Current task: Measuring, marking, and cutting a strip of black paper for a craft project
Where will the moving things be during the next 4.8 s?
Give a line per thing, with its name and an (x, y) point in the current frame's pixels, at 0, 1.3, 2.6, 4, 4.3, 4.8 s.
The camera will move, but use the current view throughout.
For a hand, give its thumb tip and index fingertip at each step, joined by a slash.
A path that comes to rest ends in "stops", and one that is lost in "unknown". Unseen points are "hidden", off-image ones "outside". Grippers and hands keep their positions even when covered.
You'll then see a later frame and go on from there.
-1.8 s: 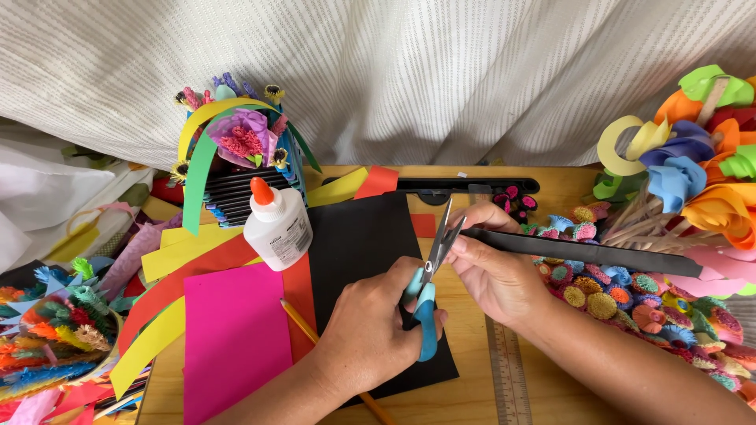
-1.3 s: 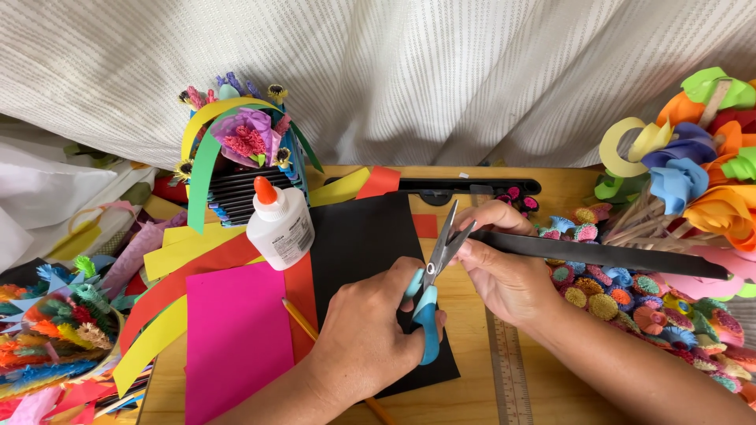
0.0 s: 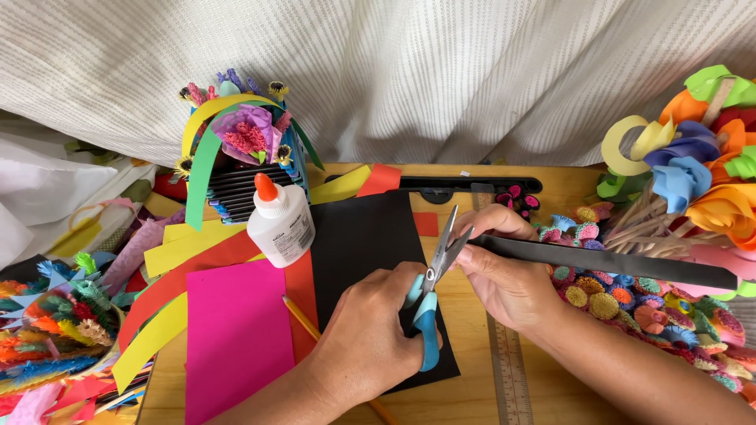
black paper strip: (600, 259) (608, 276) (608, 270) (605, 267) (594, 255) (596, 260)
left hand: (424, 330)/(432, 286) (422, 330)/(415, 316) (425, 333)/(411, 319) stops

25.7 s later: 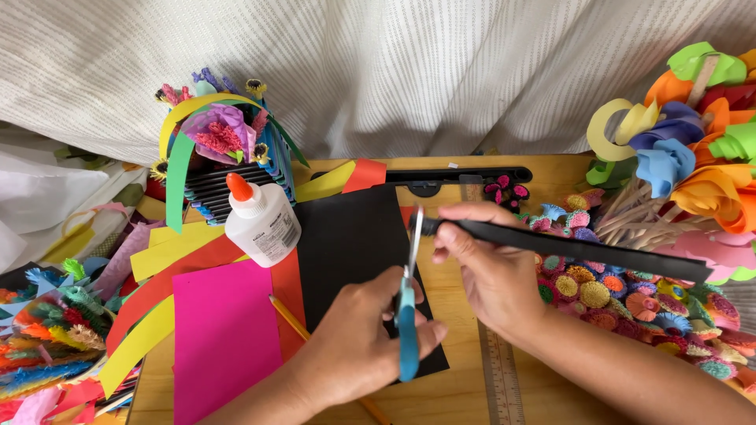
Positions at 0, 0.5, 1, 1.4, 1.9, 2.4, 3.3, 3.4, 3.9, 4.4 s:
blue-handled scissors: (409, 287) (362, 240) (359, 303) (356, 315) stops
black paper strip: (563, 246) (555, 244) (534, 265) (527, 287) (524, 283) (510, 259) (496, 250) (496, 250) (490, 250) (484, 241)
left hand: (440, 332)/(413, 320) (352, 282)/(318, 255) (337, 345)/(324, 307) (356, 251)/(363, 255) (381, 265)/(389, 269) (382, 268)/(389, 262) (388, 268)/(391, 258) (389, 268)/(392, 260) (384, 266)/(387, 260) (375, 259)/(378, 252)
right hand: (446, 238)/(444, 216) (450, 221)/(445, 210) (418, 249)/(414, 237) (401, 266)/(400, 255) (400, 267)/(401, 252) (403, 259)/(406, 244) (401, 262)/(395, 248) (402, 263)/(396, 248) (411, 262)/(401, 250) (430, 245)/(417, 234)

